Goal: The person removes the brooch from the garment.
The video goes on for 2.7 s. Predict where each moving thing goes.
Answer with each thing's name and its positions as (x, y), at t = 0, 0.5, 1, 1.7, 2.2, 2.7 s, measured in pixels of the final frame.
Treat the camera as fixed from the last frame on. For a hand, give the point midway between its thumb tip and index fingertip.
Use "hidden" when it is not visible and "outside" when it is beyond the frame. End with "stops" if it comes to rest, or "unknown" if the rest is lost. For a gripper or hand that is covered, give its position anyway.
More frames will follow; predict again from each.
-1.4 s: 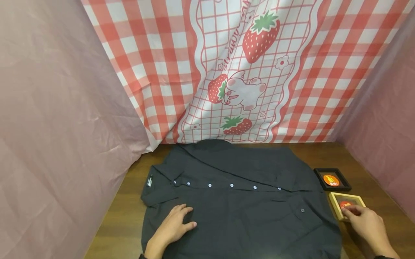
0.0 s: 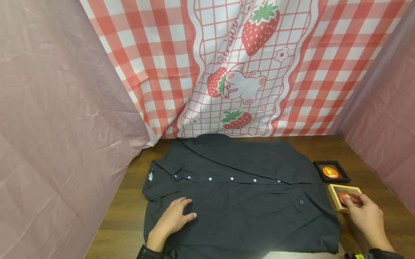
left hand: (198, 207) (197, 206) (196, 199) (195, 193) (194, 187) unknown
right hand: (349, 193) (345, 188) (340, 185) (330, 180) (320, 176) unknown

